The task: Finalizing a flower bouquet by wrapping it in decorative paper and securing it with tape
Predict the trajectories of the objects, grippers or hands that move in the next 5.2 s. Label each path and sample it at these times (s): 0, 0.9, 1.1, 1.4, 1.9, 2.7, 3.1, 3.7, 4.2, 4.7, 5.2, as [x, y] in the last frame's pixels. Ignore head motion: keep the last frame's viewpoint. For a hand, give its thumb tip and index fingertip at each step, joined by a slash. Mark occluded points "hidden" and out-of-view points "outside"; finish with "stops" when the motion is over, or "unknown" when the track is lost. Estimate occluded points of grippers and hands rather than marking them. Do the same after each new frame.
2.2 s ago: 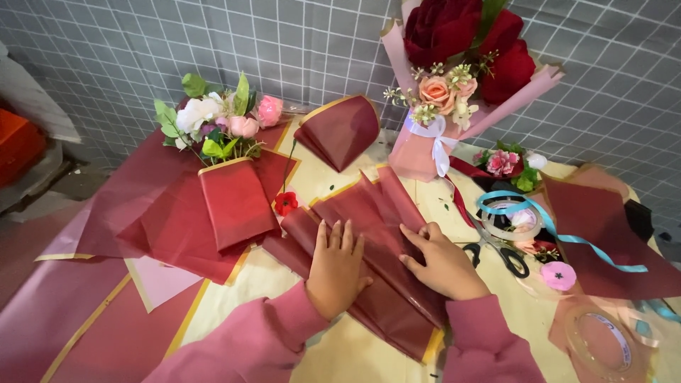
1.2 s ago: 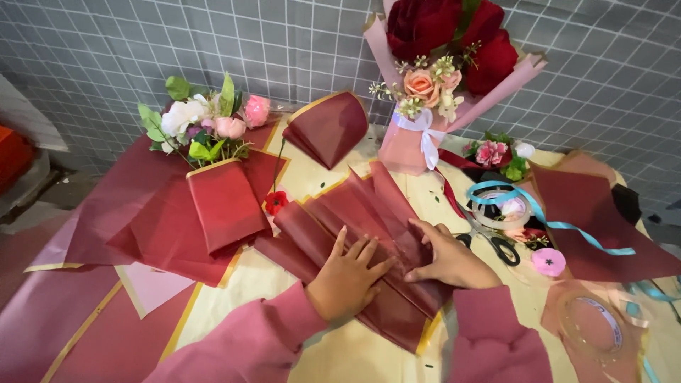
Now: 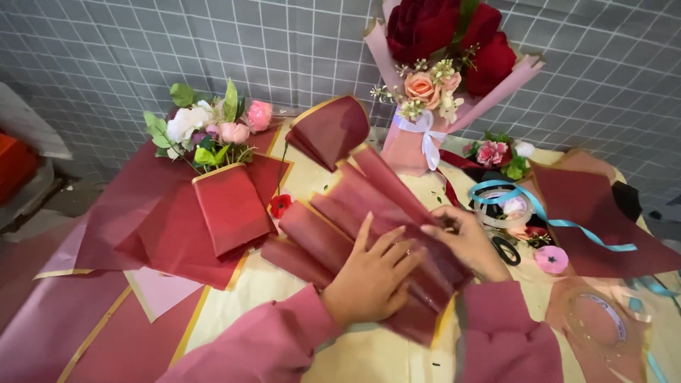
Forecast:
pleated maroon wrapping paper: [375, 247] [383, 262] [383, 262] [377, 265] [374, 262] [378, 262] [392, 278] [381, 269] [331, 283] [315, 280] [310, 279]
flower arrangement in red wrapped base: [221, 172] [221, 172] [221, 172] [221, 172] [219, 173] [229, 144] [336, 169] [453, 177] [375, 221] [355, 228] [349, 225]
left hand: [407, 284]/[422, 253] [368, 272]/[379, 249] [383, 265]/[386, 232] [340, 213]/[328, 199] [219, 179]/[184, 188] [236, 156]/[218, 150] [340, 201]/[312, 155] [379, 276]/[360, 213] [338, 255]/[333, 201] [311, 231]/[281, 184] [309, 233]/[277, 181]
right hand: [423, 229]/[422, 226] [454, 231]/[452, 242] [420, 230]/[420, 201] [394, 240]/[393, 216] [412, 217]/[421, 192] [421, 220]/[428, 198] [412, 227]/[392, 197] [476, 223]/[457, 191] [388, 278]/[383, 228] [356, 275]/[365, 229] [359, 267]/[381, 214]

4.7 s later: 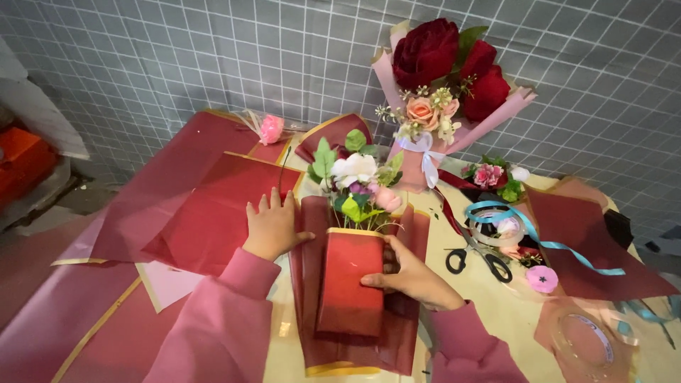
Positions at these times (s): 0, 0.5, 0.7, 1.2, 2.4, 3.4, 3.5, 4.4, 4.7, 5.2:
pleated maroon wrapping paper: [315, 285] [311, 284] [311, 284] [312, 283] [325, 281] [318, 280] [316, 282] [311, 300] stops
flower arrangement in red wrapped base: [355, 236] [350, 234] [346, 237] [348, 236] [359, 273] [351, 282] [350, 287] [352, 296] stops
left hand: [314, 239]/[289, 193] [312, 241]/[285, 190] [312, 230]/[283, 185] [320, 213]/[303, 218] [317, 222]/[310, 189] [307, 219]/[312, 182] [315, 220]/[314, 185] outside outside outside
right hand: [354, 281]/[365, 240] [358, 274]/[381, 227] [365, 248]/[396, 215] [359, 252]/[379, 230] [378, 309]/[389, 261] outside/[352, 329] outside/[362, 323] outside/[357, 330] [357, 376]/[356, 323] outside/[356, 326]

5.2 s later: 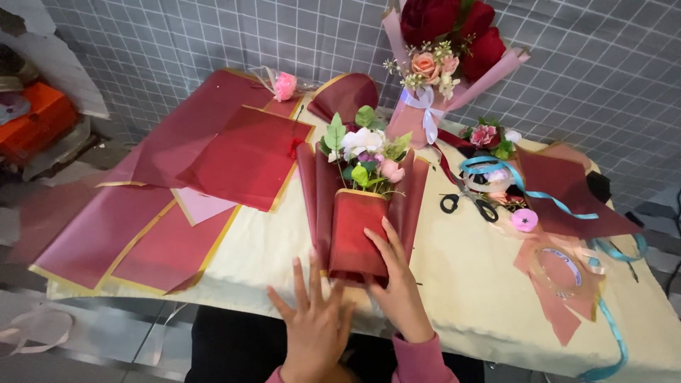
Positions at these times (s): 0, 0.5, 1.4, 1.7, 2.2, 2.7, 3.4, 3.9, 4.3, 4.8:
left hand: [351, 302]/[341, 282] [350, 307]/[349, 283] [314, 316]/[330, 282] [327, 302]/[331, 287] [351, 268]/[362, 266] [353, 268]/[361, 267] [332, 267]/[353, 245] [327, 273]/[342, 239] [319, 271]/[337, 231] [317, 275]/[334, 231]
right hand: [375, 284]/[364, 231] [368, 276]/[365, 231] [365, 276]/[389, 221] [384, 277]/[385, 230] [371, 276]/[372, 266] [369, 279]/[369, 269] [398, 277]/[389, 261] [401, 282]/[400, 252] [403, 282]/[402, 251] [402, 285]/[404, 247]

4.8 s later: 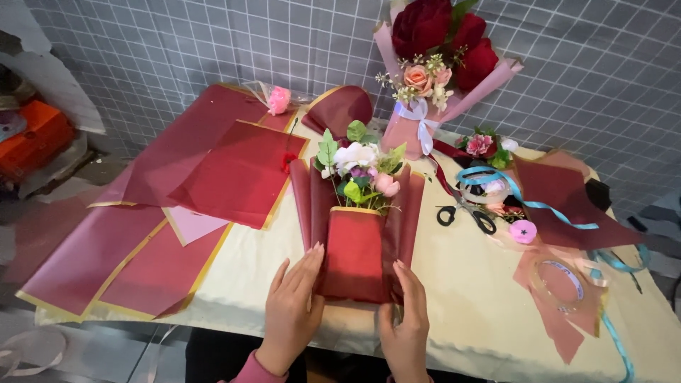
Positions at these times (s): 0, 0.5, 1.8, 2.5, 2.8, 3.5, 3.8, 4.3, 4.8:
pleated maroon wrapping paper: [319, 229] [324, 226] [328, 225] [353, 226] [357, 226] [349, 221] [351, 220] [361, 222] [358, 223]
flower arrangement in red wrapped base: [356, 214] [361, 212] [364, 212] [393, 201] [416, 198] [403, 202] [409, 204] [429, 206] [416, 204]
left hand: [307, 296]/[323, 251] [340, 323]/[319, 266] [323, 254]/[314, 226] [327, 261]/[333, 246] [328, 262]/[333, 249] [361, 297]/[372, 276] [356, 295]/[373, 279] [355, 293]/[365, 296] [331, 266]/[340, 249]
right hand: [395, 305]/[396, 266] [388, 327]/[405, 279] [342, 289]/[349, 258] [408, 273]/[422, 248] [430, 278]/[442, 253] [412, 279]/[426, 258] [424, 279]/[434, 258] [461, 286]/[455, 267] [398, 307]/[422, 275]

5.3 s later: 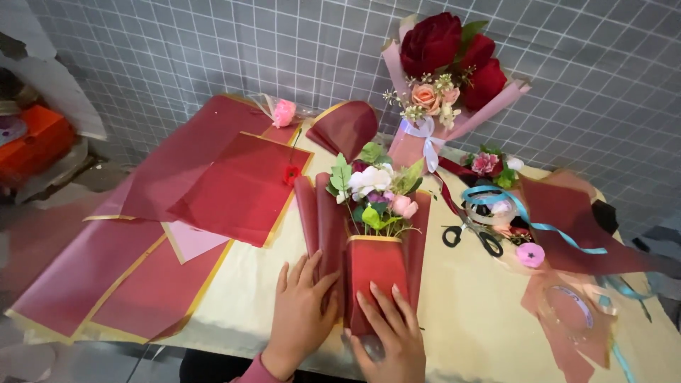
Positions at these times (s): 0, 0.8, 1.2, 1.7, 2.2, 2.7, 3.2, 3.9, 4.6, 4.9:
pleated maroon wrapping paper: [338, 247] [330, 250] [331, 248] [336, 243] [336, 242] [335, 243] [336, 240] [364, 230] stops
left hand: [333, 294]/[338, 273] [320, 278]/[309, 256] [325, 287]/[320, 292] [337, 281]/[334, 295] [355, 277]/[335, 298] [353, 278]/[332, 289] [354, 283]/[326, 251] [374, 295]/[377, 261] stops
right hand: [349, 329]/[360, 296] [344, 334]/[351, 299] [337, 335]/[350, 297] [343, 335]/[360, 294] [408, 302]/[437, 274] [414, 277]/[438, 264] [372, 294]/[395, 260] [395, 284]/[400, 261] [397, 284]/[409, 298] [390, 275]/[404, 267]

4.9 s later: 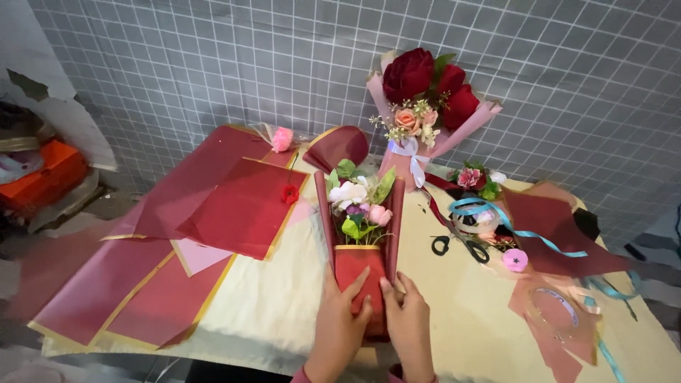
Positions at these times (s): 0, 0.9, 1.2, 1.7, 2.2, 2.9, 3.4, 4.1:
pleated maroon wrapping paper: [360, 238] [383, 153] [382, 167] [388, 166] [387, 166] [389, 164] stops
flower arrangement in red wrapped base: [359, 250] [387, 138] [382, 153] [392, 152] [392, 151] [393, 149] stops
left hand: [367, 299]/[369, 268] [375, 203]/[347, 167] [372, 213]/[359, 187] [365, 210]/[362, 189] [365, 211]/[362, 189] [356, 202]/[359, 214] [362, 204]/[363, 211] [372, 211]/[356, 189]
right hand: [383, 280]/[396, 273] [386, 200]/[401, 184] [384, 209]/[396, 194] [382, 206]/[393, 196] [375, 208]/[386, 194] [377, 207]/[390, 196] [377, 209]/[389, 198] [384, 204]/[393, 198]

